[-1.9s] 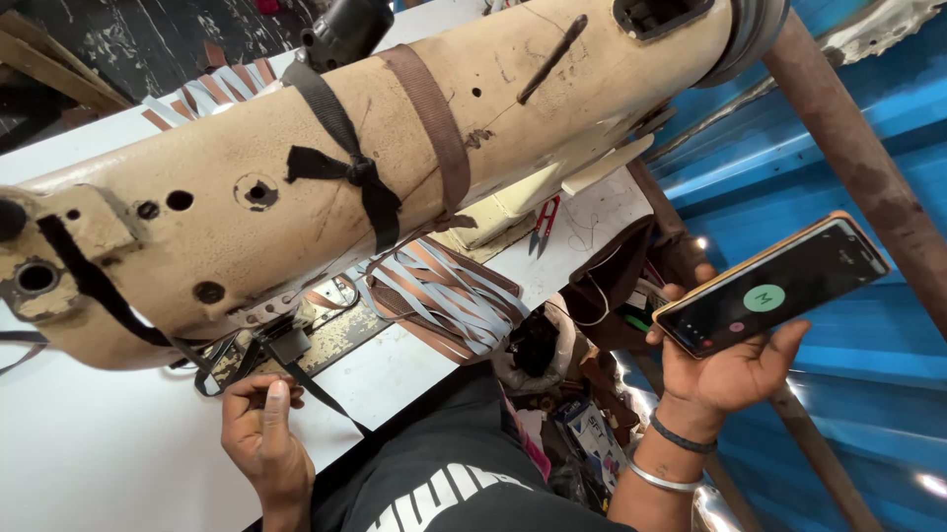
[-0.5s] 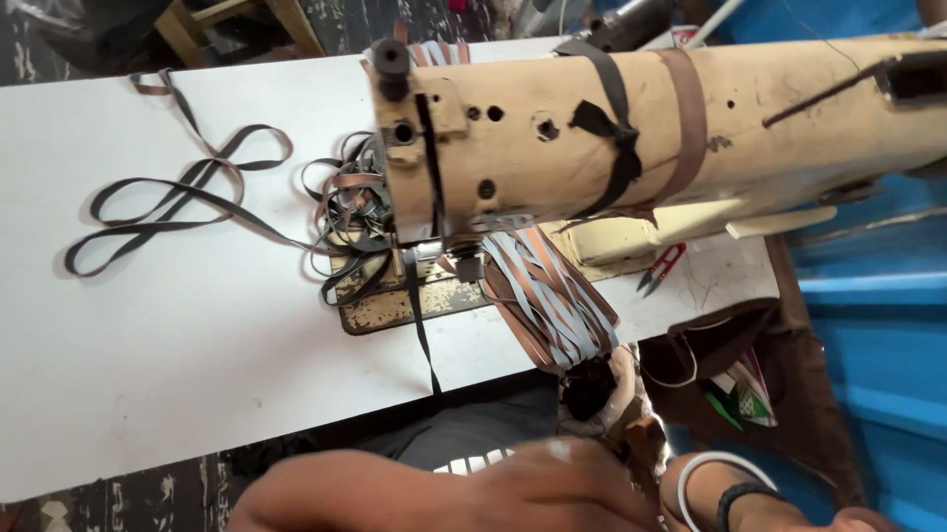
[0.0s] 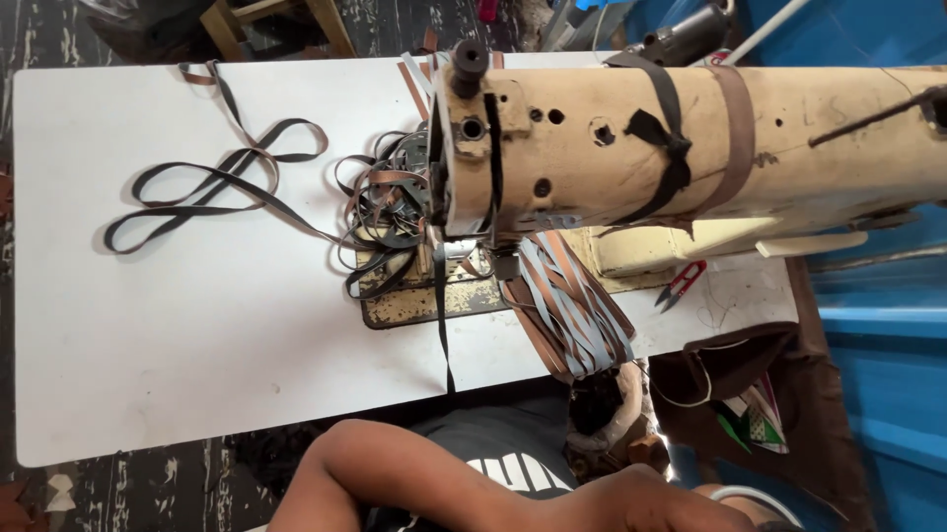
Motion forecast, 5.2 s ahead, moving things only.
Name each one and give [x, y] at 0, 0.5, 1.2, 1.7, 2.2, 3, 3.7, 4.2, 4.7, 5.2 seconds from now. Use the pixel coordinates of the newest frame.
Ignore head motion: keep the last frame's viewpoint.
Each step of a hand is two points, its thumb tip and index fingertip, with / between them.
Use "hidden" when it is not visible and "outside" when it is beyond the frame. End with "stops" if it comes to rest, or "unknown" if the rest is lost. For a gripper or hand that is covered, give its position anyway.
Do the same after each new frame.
long black strap: [442, 325] [442, 325] [442, 325] [442, 325] [454, 298] [457, 283] [448, 290] [459, 319] stops
brown strap with pale grey backing: hidden hidden hidden hidden [577, 283] [526, 351] [478, 316] [467, 314] [469, 311] [465, 302]
left hand: outside outside outside [535, 337]/[537, 329] [541, 329]/[536, 310] [503, 312]/[520, 323] [454, 306]/[457, 294] [456, 276]/[426, 262] [457, 264]/[453, 254] [441, 259]/[443, 264]

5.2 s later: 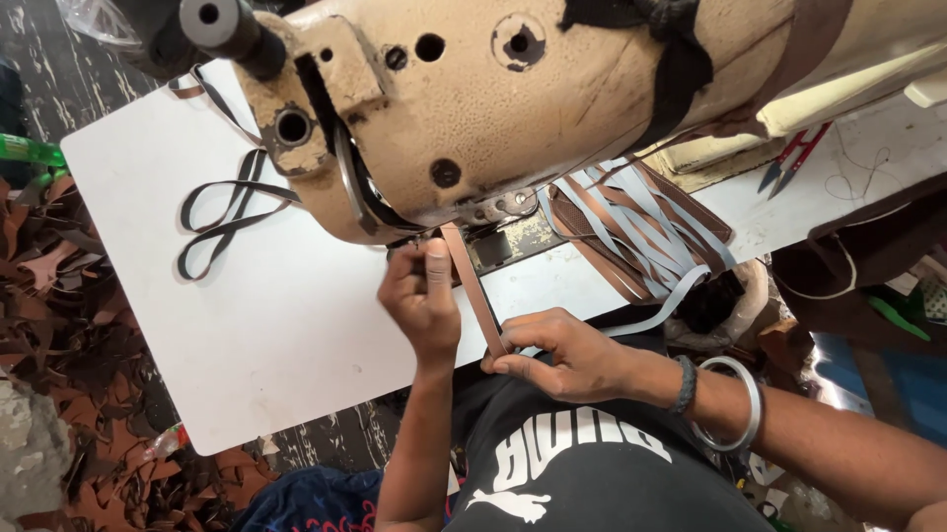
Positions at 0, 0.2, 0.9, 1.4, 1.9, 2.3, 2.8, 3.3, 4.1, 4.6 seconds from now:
long black strap: [481, 296] [479, 295] [502, 327] stops
brown strap with pale grey backing: [473, 293] [471, 292] [486, 306] [487, 309] [489, 309] [490, 311] [490, 317] stops
left hand: [438, 247]/[444, 251] [432, 236]/[469, 245] [432, 231]/[451, 241] [430, 233]/[451, 241] [430, 233]/[452, 236] [432, 231]/[452, 240] stops
right hand: [499, 368]/[490, 369] [499, 377]/[493, 382] [511, 372]/[505, 383] [510, 375]/[505, 385] [512, 371]/[505, 384] [511, 366]/[506, 385] stops

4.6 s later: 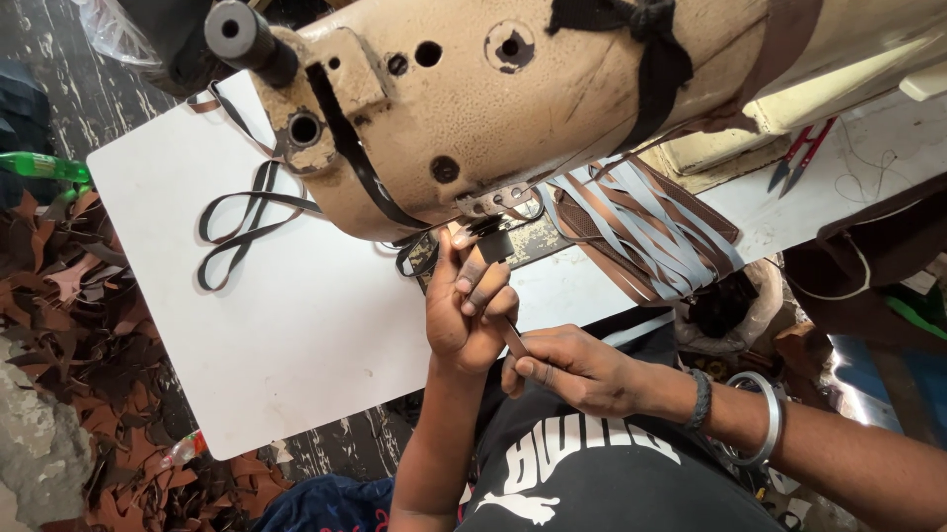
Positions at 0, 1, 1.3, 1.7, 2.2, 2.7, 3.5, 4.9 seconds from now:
long black strap: [507, 327] [507, 328] [507, 327] [507, 329] [505, 331] [478, 339] [464, 349] [499, 308]
brown strap with pale grey backing: [499, 319] [500, 326] [500, 326] [502, 332] [503, 335] [482, 337] [454, 297] [466, 273]
red thread snips: [799, 155] [799, 155] [799, 155] [799, 155] [799, 155] [799, 155] [800, 187] hidden
small metal seam guide: [496, 247] [496, 247] [496, 247] [496, 247] [496, 247] [496, 247] hidden [533, 304]
left hand: [438, 236]/[458, 248] [436, 234]/[456, 246] [436, 236]/[457, 246] [437, 233]/[458, 245] [438, 238]/[455, 251] [411, 249]/[438, 263] [445, 302]/[466, 307] [402, 235]/[400, 220]
right hand: [517, 364]/[518, 389] [513, 367]/[517, 389] [513, 366]/[516, 390] [513, 368]/[516, 392] [514, 370]/[519, 389] [715, 211]/[717, 208] [808, 202]/[814, 193] [520, 325]/[512, 298]

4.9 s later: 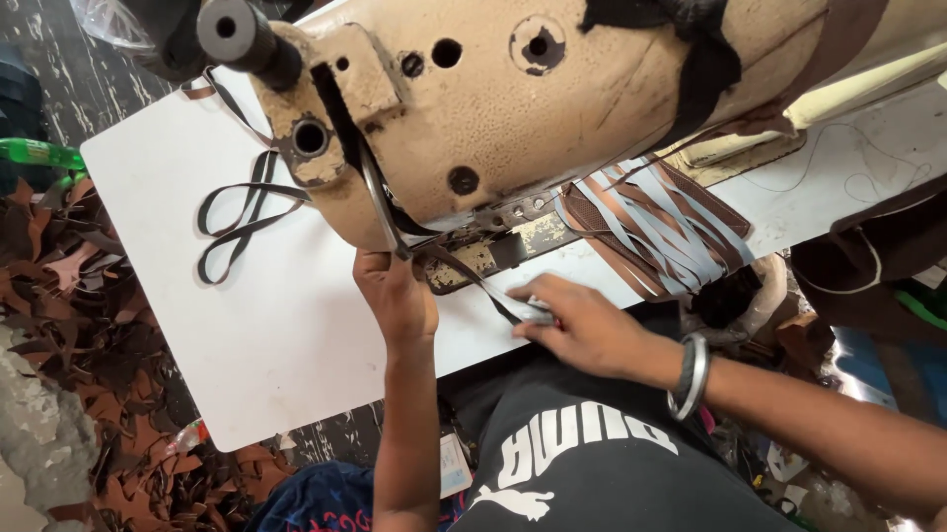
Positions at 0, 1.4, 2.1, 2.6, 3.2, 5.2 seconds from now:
long black strap: [500, 307] [463, 341] [483, 341] [496, 351] [496, 351] hidden
brown strap with pale grey backing: [466, 272] [456, 322] [486, 318] [506, 339] [506, 339] hidden
small metal seam guide: [536, 309] [556, 283] [579, 294] stops
left hand: [401, 234]/[398, 219] [446, 289]/[437, 266] [444, 273]/[416, 257] [472, 267]/[465, 277] [538, 263]/[529, 252] [528, 272]/[497, 267]
right hand: [521, 328]/[513, 300] [545, 282]/[562, 257] [547, 217]/[557, 229] [535, 214]/[523, 209] [565, 268]/[549, 257] unknown

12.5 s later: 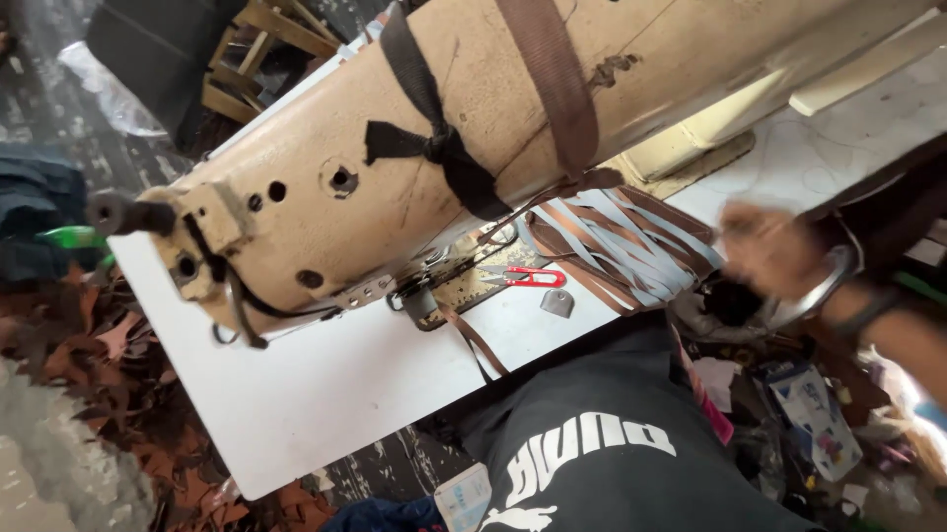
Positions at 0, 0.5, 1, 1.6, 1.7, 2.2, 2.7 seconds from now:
right hand: [731, 243]/[731, 251] [540, 375]/[572, 351] [420, 403]/[407, 386] [461, 265]/[441, 257] [494, 257]/[480, 243] [516, 245]/[510, 239] [515, 284]/[499, 272]

